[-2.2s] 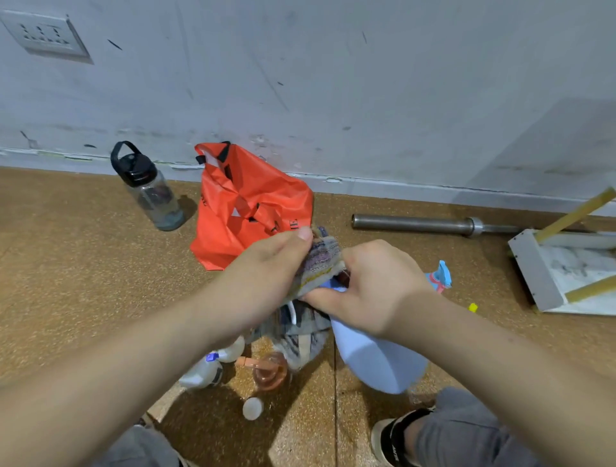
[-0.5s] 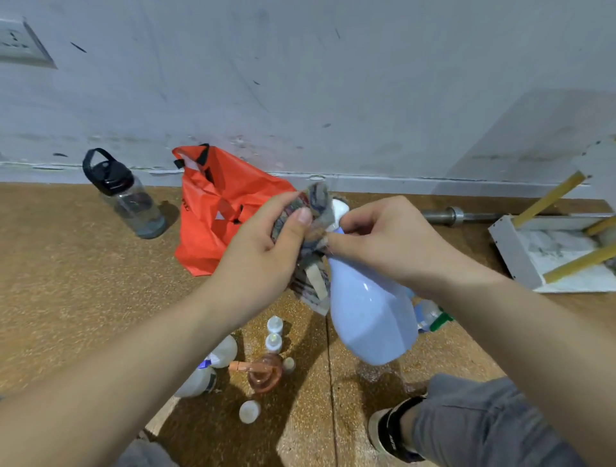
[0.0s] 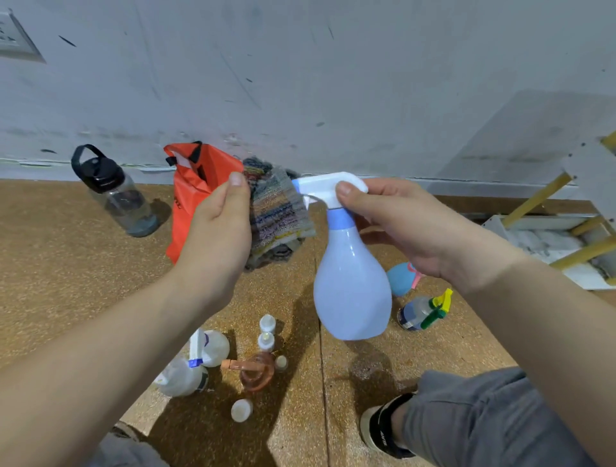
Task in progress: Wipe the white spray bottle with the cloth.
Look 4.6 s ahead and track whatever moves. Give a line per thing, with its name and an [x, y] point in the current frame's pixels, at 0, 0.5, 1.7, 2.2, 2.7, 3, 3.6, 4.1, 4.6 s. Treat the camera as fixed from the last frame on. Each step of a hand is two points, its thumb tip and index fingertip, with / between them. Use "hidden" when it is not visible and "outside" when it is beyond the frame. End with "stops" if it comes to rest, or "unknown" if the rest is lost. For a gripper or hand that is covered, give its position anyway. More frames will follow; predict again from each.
bluish-white spray bottle: [348, 270] [331, 190] [343, 163] [325, 188] [342, 182] [303, 250] [311, 270] [297, 273] [300, 285]
striped gray cloth: [272, 214] [320, 234] [326, 222] [320, 234] [309, 222] [283, 227] [301, 228] [277, 223] [256, 271]
left hand: [242, 169]/[272, 180] [333, 264]/[318, 207] [308, 247]/[313, 208] [312, 265]/[318, 234] [307, 259]/[306, 214] [278, 227]/[295, 236] [302, 238]/[320, 215] [264, 188]/[285, 187] [269, 200]/[290, 230]
right hand: [339, 191]/[325, 206] [324, 188]/[332, 212] [349, 173]/[338, 187] [339, 182]/[334, 201] [347, 170]/[338, 193] [337, 191]/[334, 203] [329, 190]/[322, 196] [315, 209]/[309, 214] [298, 227]/[292, 231]

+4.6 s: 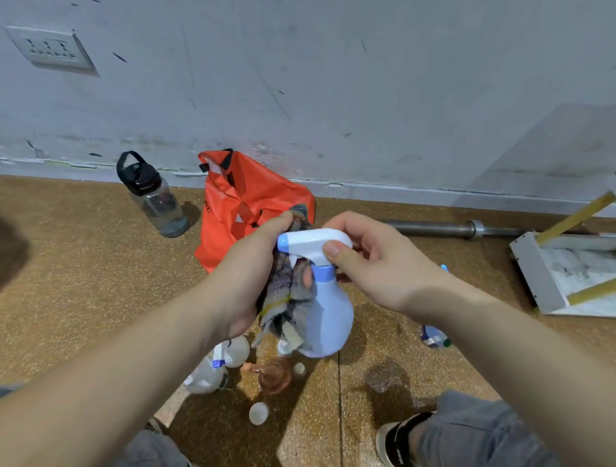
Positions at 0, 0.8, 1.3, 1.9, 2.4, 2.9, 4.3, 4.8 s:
bluish-white spray bottle: [326, 300] [314, 257] [305, 264] [321, 268] [310, 303] [313, 270] [303, 323] [341, 265]
striped gray cloth: [285, 284] [266, 258] [290, 229] [258, 251] [308, 267] [281, 267] [279, 307] [317, 279]
left hand: [300, 216]/[320, 246] [250, 197]/[267, 214] [283, 232]/[283, 253] [247, 217]/[254, 250] [303, 250]/[320, 268] [277, 229]/[298, 247] [301, 264]/[306, 276] [310, 263]/[321, 260]
right hand: [327, 243]/[321, 247] [356, 219]/[359, 256] [338, 223]/[351, 260] [369, 215]/[376, 251] [342, 232]/[361, 268] [352, 218]/[359, 258] [317, 280]/[330, 293] [339, 234]/[346, 275]

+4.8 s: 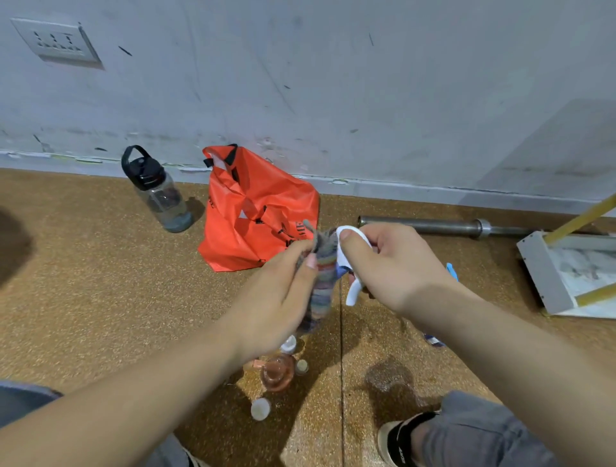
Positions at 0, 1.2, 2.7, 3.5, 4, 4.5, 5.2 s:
bluish-white spray bottle: [346, 260] [362, 314] [364, 311] [326, 307] [335, 285] [305, 291] [315, 300]
striped gray cloth: [321, 274] [279, 256] [289, 258] [276, 262] [317, 248] [299, 263] [277, 282]
left hand: [315, 258]/[326, 255] [274, 195]/[296, 217] [306, 214]/[302, 235] [274, 202]/[276, 243] [336, 274]/[322, 280] [315, 280]/[320, 263] [299, 242]/[301, 247]
right hand: [344, 229]/[350, 270] [328, 255]/[363, 268] [331, 249]/[371, 265] [327, 246]/[367, 269] [330, 226]/[359, 257] [331, 244]/[336, 257] [326, 230]/[338, 256]

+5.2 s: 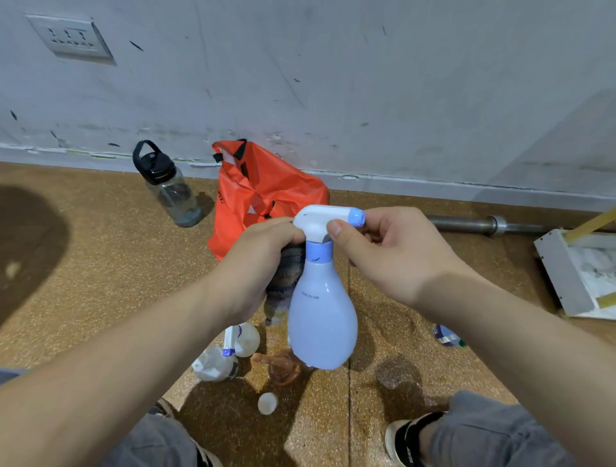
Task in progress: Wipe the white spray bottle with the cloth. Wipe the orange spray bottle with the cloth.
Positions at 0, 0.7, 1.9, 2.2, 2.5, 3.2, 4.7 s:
bluish-white spray bottle: [321, 297] [346, 271] [354, 239] [379, 263] [407, 320] [426, 317] [451, 308]
striped gray cloth: [284, 277] [318, 337] [319, 234] [332, 287] [362, 312] [375, 309] [224, 326]
orange spray bottle: [282, 367] [282, 367] [282, 367] [282, 367] [282, 367] hidden [261, 372]
left hand: [306, 237]/[309, 242] [314, 283]/[341, 296] [324, 219]/[321, 252] [343, 270]/[337, 302] [376, 300]/[356, 327] [391, 301]/[369, 304] [224, 333]/[213, 338]
right hand: [334, 225]/[346, 251] [367, 186]/[372, 227] [370, 191]/[369, 213] [400, 229]/[401, 252] [428, 307]/[430, 316] [439, 310]/[445, 315] [272, 372]/[277, 369]

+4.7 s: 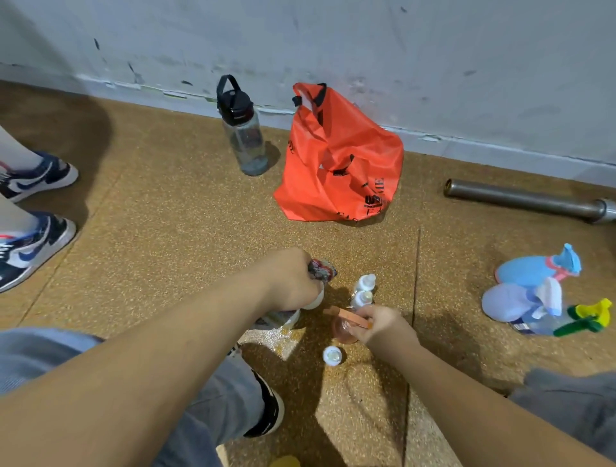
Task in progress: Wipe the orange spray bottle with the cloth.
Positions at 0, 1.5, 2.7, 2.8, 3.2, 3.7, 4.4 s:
striped gray cloth: [320, 273] [467, 185] [519, 182] [523, 182] [418, 245] [423, 252] [424, 238]
orange spray bottle: [346, 325] [554, 249] [573, 257] [585, 299] [573, 269] [598, 282] [578, 276]
left hand: [319, 280]/[307, 284] [503, 154]/[493, 188] unknown
right hand: [348, 328]/[352, 325] [479, 214]/[494, 227] [473, 223]/[489, 232] [484, 237]/[487, 248] [469, 224]/[499, 235] [486, 226]/[512, 238] [489, 221]/[510, 240]

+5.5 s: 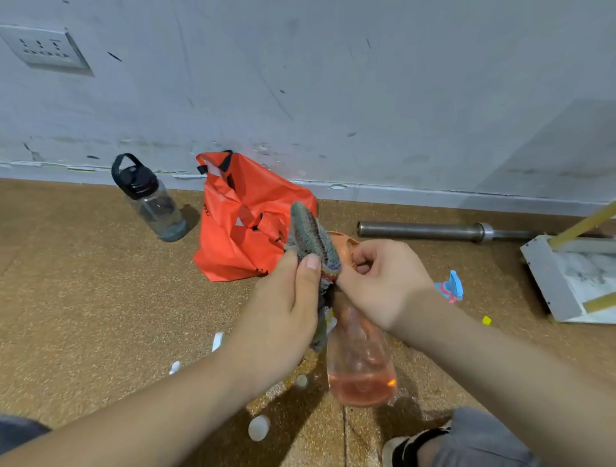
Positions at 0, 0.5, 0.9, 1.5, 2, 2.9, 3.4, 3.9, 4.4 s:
striped gray cloth: [314, 255] [311, 256] [287, 256] [273, 256] [306, 247] [279, 247] [309, 245] [307, 295] [271, 243]
orange spray bottle: [356, 335] [354, 328] [370, 317] [371, 333] [369, 341] [338, 330] [371, 348] [309, 331] [360, 317]
left hand: [315, 254]/[327, 272] [305, 252]/[332, 249] [269, 225]/[295, 253] [272, 217]/[284, 252] [304, 246]/[302, 275] [277, 215]/[278, 246] [297, 243]/[297, 259] [320, 298]/[326, 301] [277, 213]/[255, 258]
right hand: [332, 263]/[360, 285] [328, 261]/[347, 277] [333, 256]/[351, 271] [320, 277]/[346, 287] [313, 287]/[335, 285] [301, 291]/[319, 307] [307, 287]/[333, 297] [321, 300]/[324, 290] [317, 261]/[338, 280]

